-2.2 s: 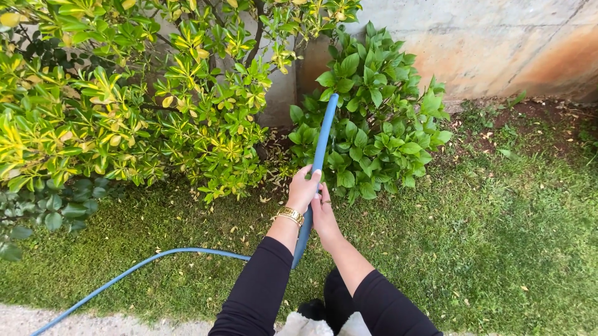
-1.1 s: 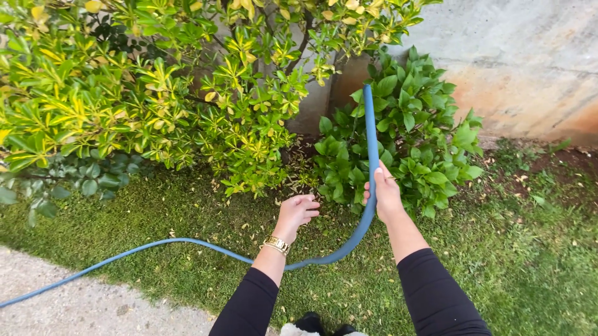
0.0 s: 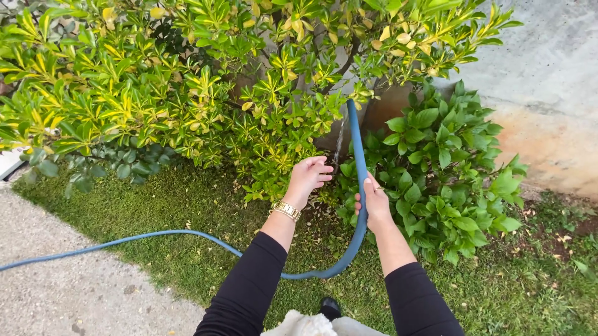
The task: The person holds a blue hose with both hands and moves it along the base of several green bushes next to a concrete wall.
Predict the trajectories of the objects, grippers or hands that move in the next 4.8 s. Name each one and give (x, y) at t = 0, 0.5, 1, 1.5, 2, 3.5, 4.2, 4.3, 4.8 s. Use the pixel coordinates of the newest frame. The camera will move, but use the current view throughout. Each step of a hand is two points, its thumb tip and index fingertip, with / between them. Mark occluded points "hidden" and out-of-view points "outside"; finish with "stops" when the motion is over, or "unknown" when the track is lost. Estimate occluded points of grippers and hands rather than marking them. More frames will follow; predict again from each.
blue garden hose: (354, 246) (350, 242) (361, 247) (369, 261) (376, 276) (462, 281) (480, 282) (477, 275) (472, 229)
left hand: (323, 162)/(326, 159) (336, 166)/(332, 161) (358, 181)/(357, 176) (388, 200)/(389, 193) (403, 220)/(403, 211) (492, 269)/(486, 267) (513, 261)/(503, 256) (511, 251)/(499, 247) (505, 205)/(493, 202)
right hand: (368, 181)/(366, 173) (353, 182)/(350, 176) (375, 192)/(374, 185) (394, 212)/(395, 203) (409, 229)/(410, 220) (513, 202)/(504, 191) (522, 193)/(512, 186) (519, 185)/(510, 179) (509, 142)/(500, 139)

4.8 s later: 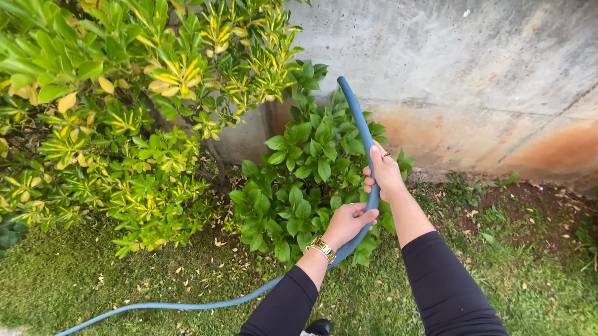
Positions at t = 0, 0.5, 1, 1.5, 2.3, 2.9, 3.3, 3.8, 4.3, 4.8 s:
blue garden hose: (353, 243) (343, 222) (365, 190) (415, 196) (444, 213) (428, 224) (396, 240) (365, 246) (328, 245) (304, 235)
left hand: (376, 213)/(372, 209) (362, 192)/(361, 191) (365, 205)/(363, 201) (417, 217)/(409, 204) (447, 241)/(436, 223) (436, 255)/(421, 237) (407, 255)/(390, 240) (375, 255)/(365, 249) (337, 252)/(336, 254) (314, 242)/(313, 246)
right hand: (374, 148)/(372, 143) (355, 131)/(352, 128) (365, 130)/(361, 126) (406, 132)/(400, 129) (435, 152)/(427, 146) (415, 167)/(414, 156) (383, 190)/(383, 176) (353, 206)/(354, 190) (320, 212)/(322, 195) (306, 214)/(306, 196)

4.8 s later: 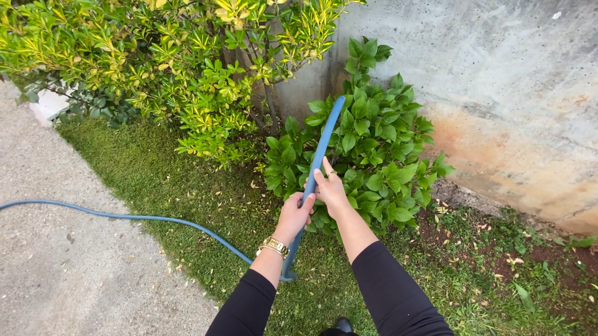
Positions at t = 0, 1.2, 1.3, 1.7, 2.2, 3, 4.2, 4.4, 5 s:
blue garden hose: (308, 189) (305, 170) (305, 170) (302, 171) (283, 158) (259, 156) (290, 157) (302, 154) (316, 143)
left hand: (313, 197)/(313, 202) (302, 181)/(299, 172) (303, 182)/(300, 172) (299, 182)/(297, 172) (278, 168)/(277, 158) (254, 166)/(254, 157) (284, 167)/(284, 158) (297, 164)/(296, 155) (313, 152)/(312, 142)
right hand: (315, 170)/(324, 159) (382, 171)/(386, 159) (376, 171)/(378, 162) (331, 154)/(341, 149) (296, 136)/(320, 124) (269, 134)/(290, 120) (303, 136)/(327, 124) (316, 134)/(339, 122) (333, 123)/(357, 113)

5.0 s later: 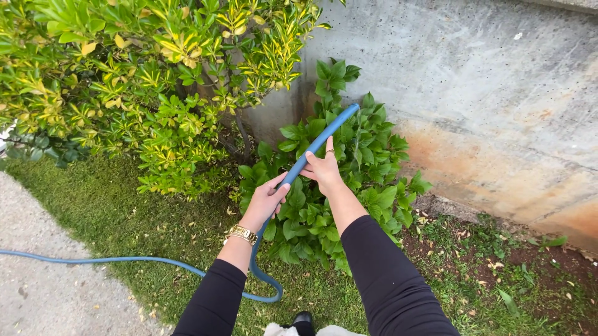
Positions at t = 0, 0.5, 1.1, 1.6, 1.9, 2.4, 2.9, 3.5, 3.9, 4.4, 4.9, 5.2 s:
blue garden hose: (291, 175) (287, 165) (276, 160) (269, 159) (271, 159) (290, 156) (313, 167) (341, 189) (353, 205) (342, 219) (309, 232) (289, 241)
left hand: (287, 188)/(286, 175) (284, 176)/(283, 165) (275, 169)/(273, 160) (270, 166)/(267, 157) (272, 164)/(270, 155) (291, 163)/(289, 153) (315, 171)/(314, 161) (342, 196)/(340, 185) (353, 214)/(351, 201) (342, 229)/(339, 215) (308, 242)/(306, 227) (288, 251)/(287, 237)
right hand: (307, 153)/(331, 139) (303, 143)/(325, 130) (286, 142)/(306, 132) (271, 148)/(289, 137) (275, 146)/(291, 136) (294, 145)/(311, 135) (320, 154)/(338, 145) (350, 178)/(368, 168) (362, 195)/(378, 183) (350, 209)/(368, 196) (315, 223)/(336, 207) (294, 231)/(316, 214)

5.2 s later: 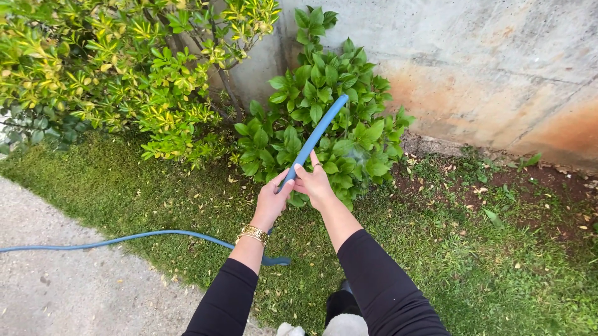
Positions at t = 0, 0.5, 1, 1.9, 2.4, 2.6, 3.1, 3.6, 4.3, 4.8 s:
blue garden hose: (291, 175) (264, 188) (241, 196) (228, 176) (222, 166) (220, 166) (223, 163) (240, 155) (269, 150) (280, 149)
left hand: (291, 183)/(288, 174) (264, 197)/(262, 186) (242, 204)/(239, 191) (230, 183)/(225, 174) (225, 172)/(218, 164) (224, 172)/(216, 165) (226, 168)/(219, 161) (242, 162)/(236, 155) (270, 158)/(266, 148) (281, 157)/(276, 148)
right hand: (294, 165)/(312, 151) (267, 178)/(286, 161) (243, 185)/(262, 165) (227, 164)/(240, 145) (221, 155)/(232, 136) (218, 154)/(229, 136) (221, 151)/(231, 134) (240, 144)/(252, 128) (272, 139)/(286, 124) (283, 138)/(298, 124)

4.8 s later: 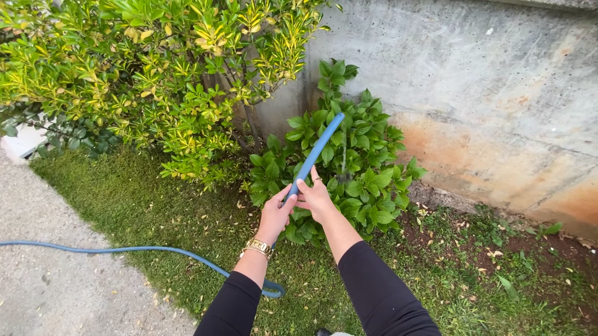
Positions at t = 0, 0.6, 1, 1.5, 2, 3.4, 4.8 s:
blue garden hose: (293, 189) (298, 196) (304, 215) (319, 253) (362, 280) outside outside
left hand: (294, 198)/(290, 188) (298, 205)/(295, 194) (303, 224)/(302, 212) (319, 263)/(319, 247) (366, 297)/(367, 275) outside outside
right hand: (298, 180)/(314, 167) (303, 186)/(320, 173) (309, 205)/(328, 192) (327, 244)/(347, 232) (363, 273)/(373, 265) (547, 328)/(546, 316) outside

